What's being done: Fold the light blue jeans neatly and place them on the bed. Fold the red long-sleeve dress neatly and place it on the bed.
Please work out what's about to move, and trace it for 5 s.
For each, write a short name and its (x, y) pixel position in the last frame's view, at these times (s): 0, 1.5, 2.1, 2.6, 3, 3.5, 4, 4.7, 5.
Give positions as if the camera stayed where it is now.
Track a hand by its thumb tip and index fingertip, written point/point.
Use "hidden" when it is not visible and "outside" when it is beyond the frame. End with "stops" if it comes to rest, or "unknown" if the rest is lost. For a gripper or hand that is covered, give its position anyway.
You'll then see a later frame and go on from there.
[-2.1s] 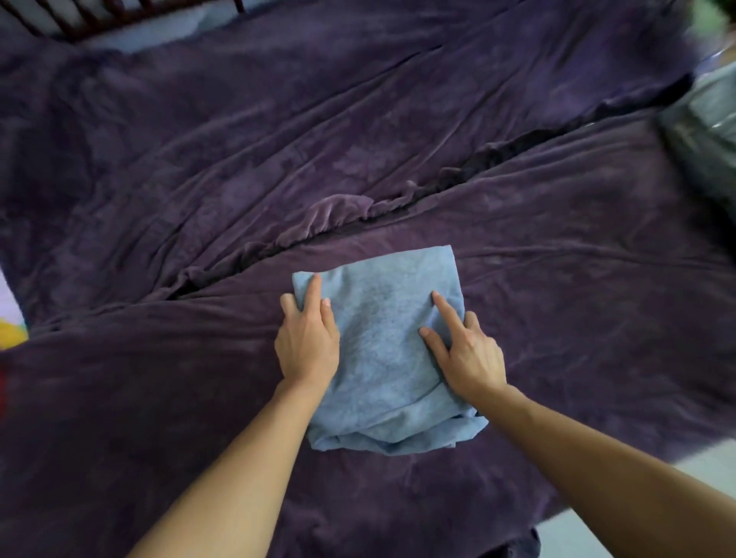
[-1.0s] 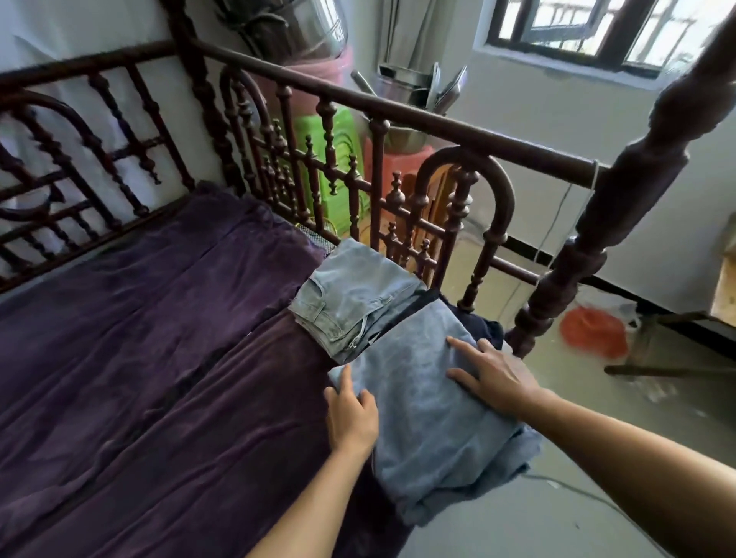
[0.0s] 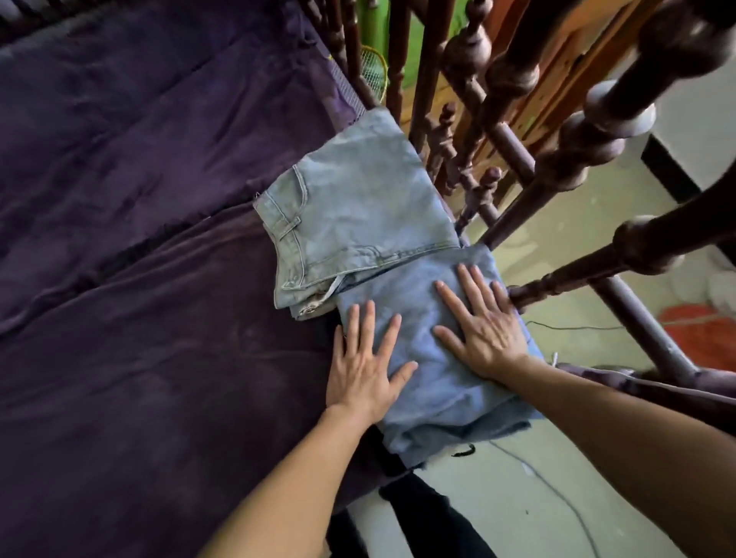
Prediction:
left hand: (411, 361)/(391, 313) outside outside outside outside outside outside outside unknown
right hand: (435, 326)/(442, 281) outside outside outside outside outside outside outside outside

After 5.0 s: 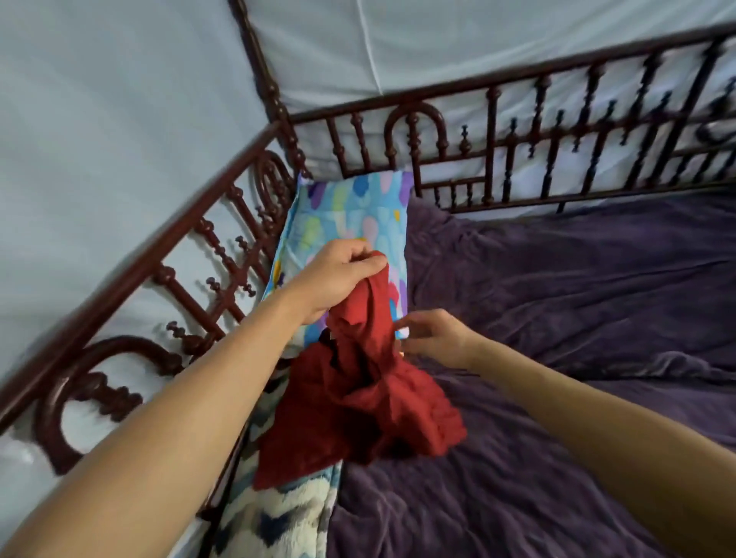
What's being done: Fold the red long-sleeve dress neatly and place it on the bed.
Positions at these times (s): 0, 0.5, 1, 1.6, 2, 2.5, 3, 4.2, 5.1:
red long-sleeve dress: (359, 385) (350, 393) (412, 357) (459, 337) (498, 129) (594, 123) outside outside outside
left hand: (380, 262)/(376, 276) (299, 277)/(300, 252) (368, 322)/(384, 308) (386, 178)/(370, 184) outside unknown
right hand: (397, 347)/(393, 330) (377, 341)/(380, 346) (590, 245)/(568, 226) outside unknown

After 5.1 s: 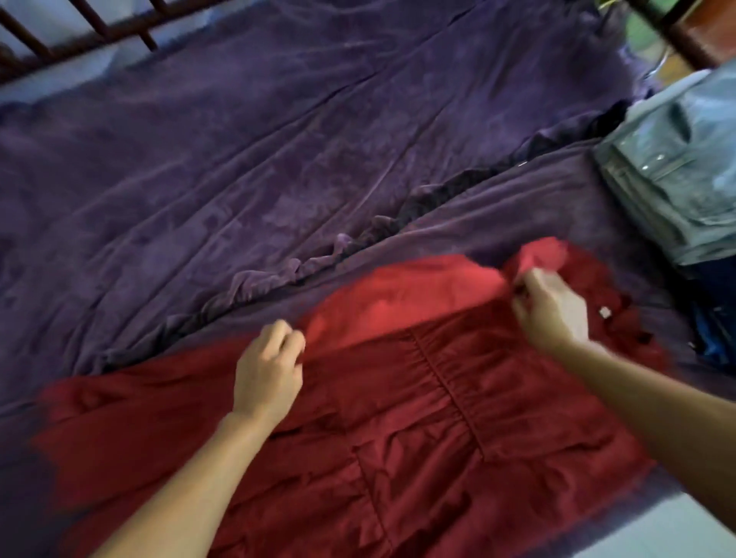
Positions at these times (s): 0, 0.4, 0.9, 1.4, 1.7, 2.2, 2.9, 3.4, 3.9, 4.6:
red long-sleeve dress: (385, 420) (358, 443) (362, 448) (351, 445) (365, 450) (346, 432) (283, 455) (255, 499) (327, 464) (301, 472)
left hand: (290, 372)/(296, 354) (299, 462)/(303, 419) outside/(428, 550) (363, 523)/(378, 520) (334, 451)/(337, 451) (296, 458)/(290, 446) (83, 414)/(65, 375) outside outside outside/(94, 516)
right hand: (517, 301)/(519, 290) (483, 369)/(468, 340) (589, 487)/(561, 435) (631, 470)/(618, 451) (583, 406)/(582, 382) (536, 320)/(535, 296) (251, 367)/(249, 335) (284, 491)/(289, 478) outside (242, 527)/(227, 491)

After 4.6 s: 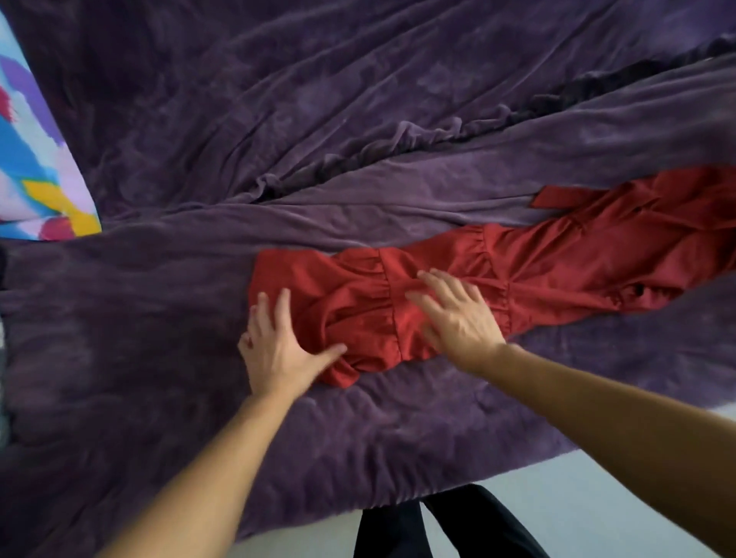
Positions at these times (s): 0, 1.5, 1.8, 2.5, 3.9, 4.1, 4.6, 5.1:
red long-sleeve dress: (500, 282) (493, 264) (613, 239) (593, 251) (545, 269) (559, 259) (487, 278) (472, 286)
left hand: (341, 347)/(284, 297) (314, 274)/(299, 284) (482, 226)/(457, 222) (639, 265)/(641, 234) (549, 284)/(549, 260) (547, 250)/(545, 230) (347, 302)/(352, 295) (450, 273)/(428, 244)
right hand: (426, 327)/(414, 295) (373, 296)/(380, 258) (522, 275)/(528, 243) outside (629, 252)/(638, 242) (655, 232)/(669, 219) (435, 323)/(429, 282) (490, 278)/(495, 240)

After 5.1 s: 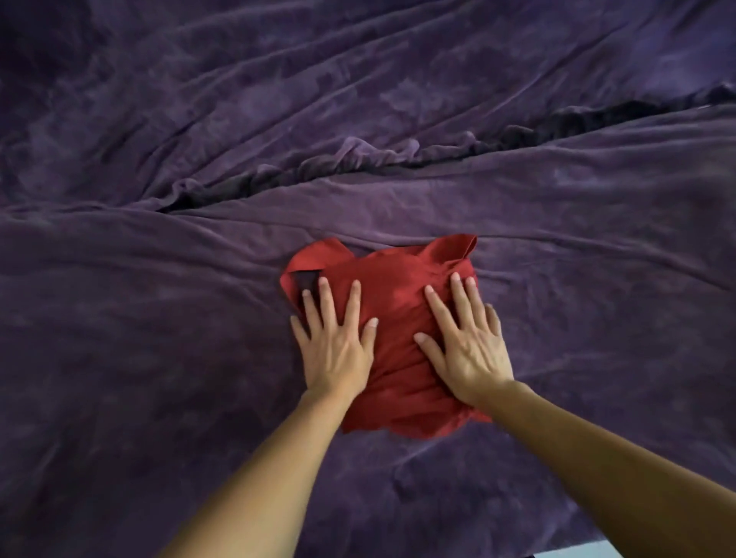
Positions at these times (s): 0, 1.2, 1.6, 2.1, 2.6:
red long-sleeve dress: (397, 339) (415, 356) (670, 422) outside outside
left hand: (373, 320)/(353, 282) (378, 303)/(342, 277) (647, 344)/(648, 258) outside outside
right hand: (418, 332)/(431, 286) (439, 315)/(480, 281) (704, 372)/outside outside outside

